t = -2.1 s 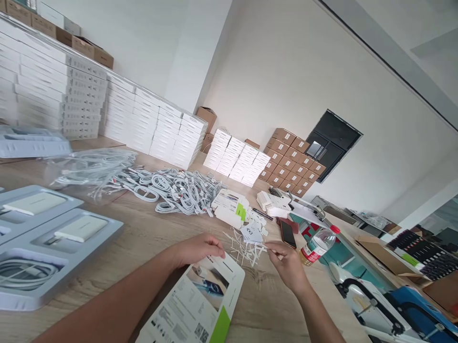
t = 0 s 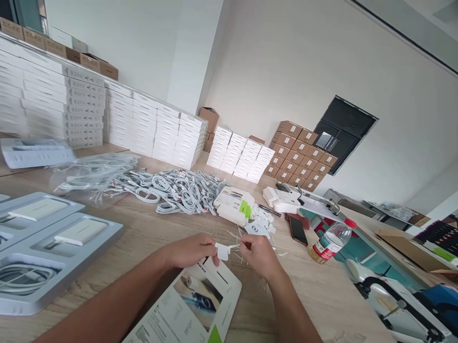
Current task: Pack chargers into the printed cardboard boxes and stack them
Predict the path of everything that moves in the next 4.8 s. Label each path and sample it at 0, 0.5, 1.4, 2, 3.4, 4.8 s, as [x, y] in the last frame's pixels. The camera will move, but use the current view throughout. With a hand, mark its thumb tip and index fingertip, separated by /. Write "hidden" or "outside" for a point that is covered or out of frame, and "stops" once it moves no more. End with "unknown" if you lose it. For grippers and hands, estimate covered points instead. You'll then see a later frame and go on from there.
white and green printed charger box: [190, 307] [193, 304] [201, 288] [201, 286] [203, 284] [212, 262]
small white hang tab: [223, 252] [222, 246] [219, 237] [220, 230] hidden hidden
left hand: [218, 252]/[218, 268] [219, 248]/[219, 261] [217, 241]/[217, 238] [218, 229]/[217, 230] [225, 236]/[221, 236] [215, 215]/[243, 250]
right hand: [244, 245]/[241, 257] [251, 246]/[241, 248] [237, 239]/[230, 241] [235, 240]/[229, 236] [232, 242]/[234, 230] [244, 228]/[241, 225]

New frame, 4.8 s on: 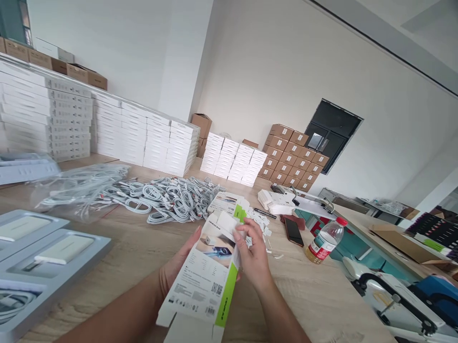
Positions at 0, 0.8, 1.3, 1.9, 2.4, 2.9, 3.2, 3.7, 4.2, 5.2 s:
white and green printed charger box: [205, 272] [211, 252] [216, 258] [202, 282] [203, 287] [203, 288] [202, 288] [197, 276] [202, 292] [217, 265]
left hand: [207, 223]/[236, 257] [213, 226]/[210, 223] [213, 225]/[210, 215] [216, 239]/[217, 233] [221, 247]/[224, 238] [219, 246]/[219, 231] [218, 245]/[222, 232] [210, 231]/[212, 225] [218, 249]/[221, 239] [217, 231]/[214, 225]
right hand: [237, 234]/[235, 231] [228, 239]/[217, 239] [235, 237]/[239, 216] [237, 236]/[236, 232] [242, 234]/[242, 239] [231, 245]/[233, 248] [234, 243]/[231, 249] [231, 248]/[222, 235] [231, 247]/[226, 252] [248, 239]/[243, 233]

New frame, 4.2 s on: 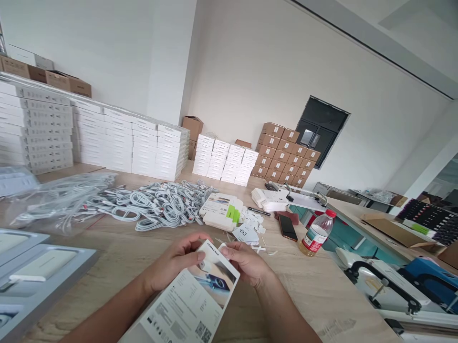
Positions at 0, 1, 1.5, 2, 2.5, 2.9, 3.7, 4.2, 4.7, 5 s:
white and green printed charger box: [192, 297] [208, 268] [212, 245] [202, 221] [209, 228] [210, 227] hidden hidden [208, 230] [216, 229]
plastic tray with charger and cable: [30, 288] [30, 288] [30, 288] [30, 288] [30, 288] [30, 288] [30, 288] outside [232, 215] [261, 220]
small white hang tab: hidden [216, 226] hidden hidden hidden hidden hidden hidden [183, 236] [184, 233]
left hand: [207, 253]/[211, 242] [206, 234]/[204, 228] [193, 225]/[191, 225] [178, 220]/[180, 216] [188, 225]/[190, 223] [188, 226]/[190, 225] unknown
right hand: [221, 249]/[217, 254] [241, 239]/[236, 234] [242, 238]/[241, 233] [243, 238]/[241, 238] [264, 220]/[264, 220] [252, 230]/[248, 229] [71, 296]/[70, 265] [6, 338]/[30, 287] [230, 225]/[245, 209] [261, 225]/[274, 217]

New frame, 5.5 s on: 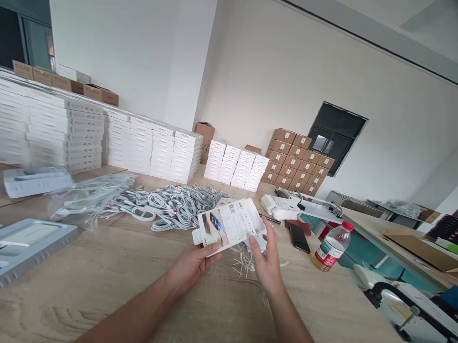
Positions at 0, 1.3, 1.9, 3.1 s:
white and green printed charger box: [229, 225] [208, 288] [205, 301] [200, 288]
small white hang tab: [197, 236] [182, 342] hidden [172, 337]
left hand: [222, 244]/[220, 233] [216, 242]/[218, 240] [220, 255]/[223, 253] [211, 241]/[212, 238]
right hand: [252, 237]/[262, 220] [240, 245]/[239, 241] [237, 249]/[236, 256] [236, 256]/[226, 244]

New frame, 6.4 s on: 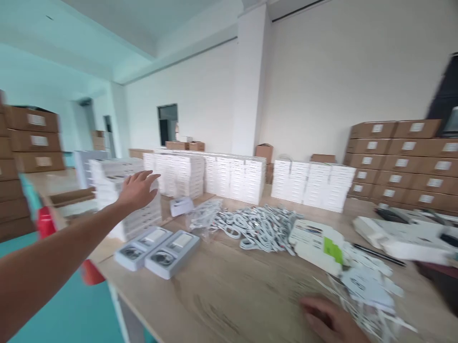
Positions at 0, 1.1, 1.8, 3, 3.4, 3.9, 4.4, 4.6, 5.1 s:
white and green printed charger box: [317, 238] [309, 235] [293, 281] [304, 331] [307, 327] [307, 330] [300, 328] [302, 329] [292, 328]
left hand: [156, 184]/[157, 175] [295, 258]/[287, 271] [282, 260]/[288, 252] [307, 299]/[312, 291] [304, 294]/[309, 281] [307, 301]/[314, 287] [305, 300]/[315, 289] [307, 300]/[316, 290] [302, 266]/[300, 285]
right hand: [304, 314]/[299, 306] [313, 258]/[307, 242] [310, 285]/[297, 268] [325, 313]/[318, 312] [320, 288]/[330, 305] [401, 285]/[382, 266] [394, 289]/[405, 295] [418, 293]/[413, 295] [311, 285]/[295, 285]

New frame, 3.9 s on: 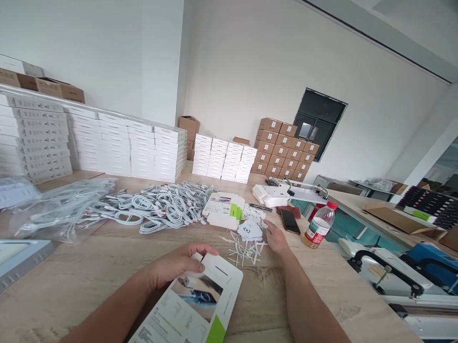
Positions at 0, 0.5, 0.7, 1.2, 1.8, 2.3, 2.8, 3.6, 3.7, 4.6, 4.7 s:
white and green printed charger box: [192, 305] [190, 307] [190, 307] [182, 312] [191, 309] [193, 307] [195, 308] [199, 294] [199, 293] [207, 290] [206, 290]
small white hang tab: hidden hidden hidden [199, 255] [206, 252] [208, 251] [208, 252] [202, 235] [202, 235] [206, 242] [204, 240]
thin white backing strip: hidden hidden hidden hidden hidden hidden [216, 246] [244, 242] [241, 239] hidden hidden
left hand: [206, 270]/[216, 254] [206, 270]/[216, 256] [207, 270]/[217, 256] [206, 240]/[204, 258] [210, 261]/[212, 261] [210, 256]/[207, 261] [209, 256]/[201, 262] [203, 232]/[199, 247] [204, 230]/[201, 246] [210, 247]/[207, 227] [208, 247]/[209, 235]
right hand: [269, 229]/[262, 221] [266, 233]/[270, 234] [275, 231]/[273, 233] [211, 255]/[195, 262] [216, 249]/[215, 246] [218, 248]/[215, 247] [219, 247]/[216, 251] [246, 241]/[247, 246] [242, 238]/[242, 243] [228, 236]/[224, 237] [225, 241]/[218, 243]

